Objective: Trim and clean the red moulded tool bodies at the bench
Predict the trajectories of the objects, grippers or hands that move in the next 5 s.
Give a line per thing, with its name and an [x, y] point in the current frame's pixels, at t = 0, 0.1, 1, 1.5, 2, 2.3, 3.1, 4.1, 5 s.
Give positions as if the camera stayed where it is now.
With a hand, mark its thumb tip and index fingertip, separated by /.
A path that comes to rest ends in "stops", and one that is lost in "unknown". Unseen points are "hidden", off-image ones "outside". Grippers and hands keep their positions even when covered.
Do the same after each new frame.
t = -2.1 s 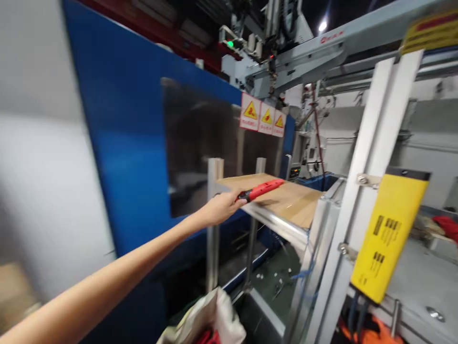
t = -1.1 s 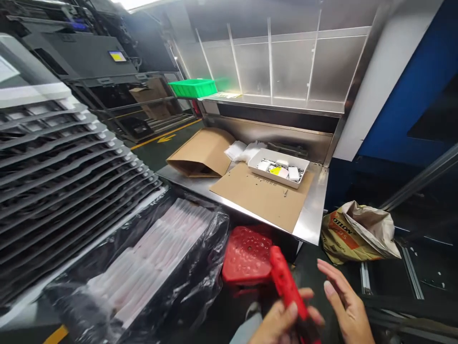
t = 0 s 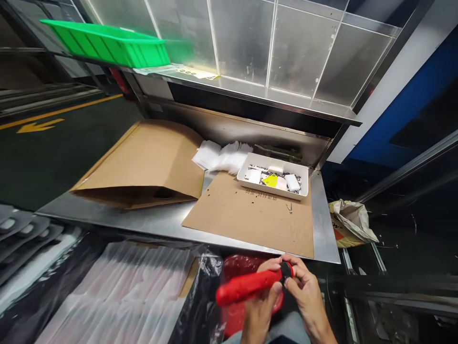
red and black moulded tool body: [255, 283] [259, 298] [276, 256] [258, 256] [257, 258] [258, 259] [263, 254] [277, 265] [231, 251]
left hand: [280, 283]/[277, 271] [282, 287]/[280, 275] [278, 252]/[280, 243] [273, 257]/[273, 243] [277, 259]/[275, 244] [279, 260]/[278, 245] [271, 253]/[271, 240] [277, 261]/[283, 250] [247, 253]/[243, 246]
right hand: [283, 275]/[277, 276] [283, 273]/[277, 274] [289, 270]/[287, 276] [288, 263]/[281, 259] [288, 262]/[284, 271] [288, 264]/[282, 262] [296, 274]/[293, 274] [296, 282]/[295, 286] [293, 211]/[295, 207]

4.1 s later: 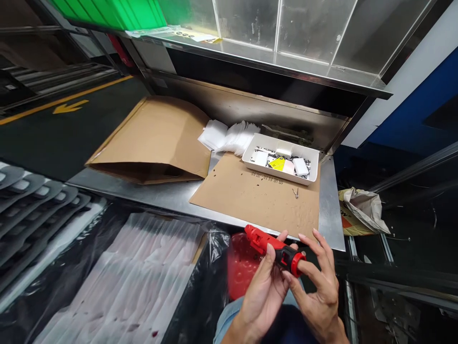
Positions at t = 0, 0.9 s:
red and black moulded tool body: [273, 249] [228, 231]
left hand: [273, 245]/[282, 234] [243, 234]/[241, 226]
right hand: [292, 268]/[291, 272] [298, 196]/[300, 192]

